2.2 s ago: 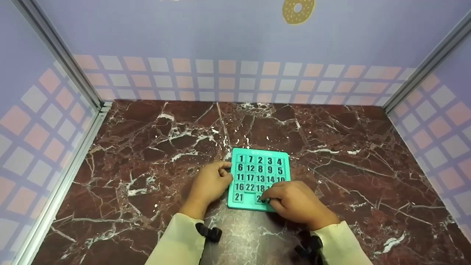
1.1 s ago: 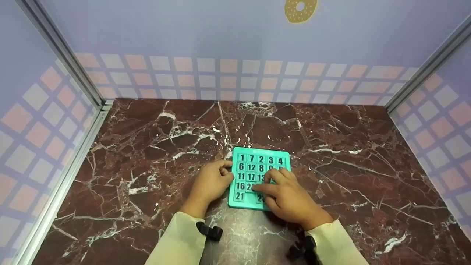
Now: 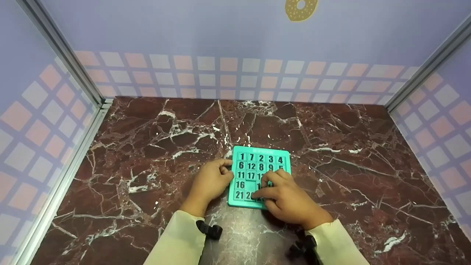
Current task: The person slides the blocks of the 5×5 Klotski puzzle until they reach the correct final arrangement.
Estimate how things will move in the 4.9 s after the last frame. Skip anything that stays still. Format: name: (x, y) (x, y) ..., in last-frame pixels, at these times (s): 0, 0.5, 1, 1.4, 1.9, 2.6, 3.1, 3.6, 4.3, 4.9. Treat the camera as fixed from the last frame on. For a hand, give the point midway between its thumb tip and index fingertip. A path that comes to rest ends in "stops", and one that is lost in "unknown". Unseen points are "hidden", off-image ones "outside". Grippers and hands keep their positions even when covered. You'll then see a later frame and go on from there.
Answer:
teal number tile 17: (251, 176) (251, 176) (251, 176) (251, 176) (251, 178) (250, 186) stops
right hand: (257, 194) (258, 192) (261, 177) (257, 177) (257, 179) (257, 185) (256, 188) (255, 184) (254, 172) (253, 169)

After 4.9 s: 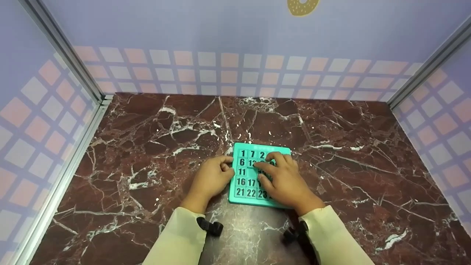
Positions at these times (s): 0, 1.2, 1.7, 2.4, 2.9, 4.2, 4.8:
right hand: (254, 166) (254, 174) (254, 171) (254, 160) (254, 157) (259, 159) (258, 158)

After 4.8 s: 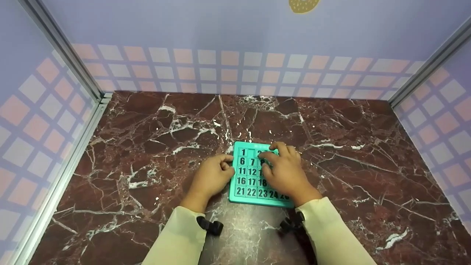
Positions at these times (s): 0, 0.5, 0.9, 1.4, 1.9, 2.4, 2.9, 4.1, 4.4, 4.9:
teal number tile 3: hidden hidden hidden hidden (272, 154) (266, 153) stops
right hand: (259, 157) (254, 156) (252, 156) (265, 154) (270, 154) (264, 155) (263, 154) (278, 157) (275, 157) (274, 157)

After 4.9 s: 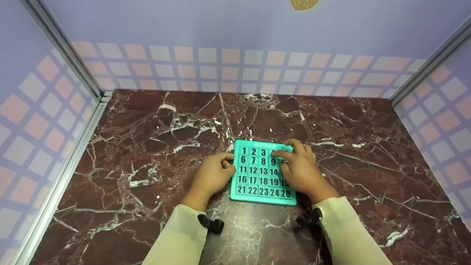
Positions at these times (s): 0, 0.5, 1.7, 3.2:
right hand: (275, 155) (287, 158) (286, 156) (287, 167)

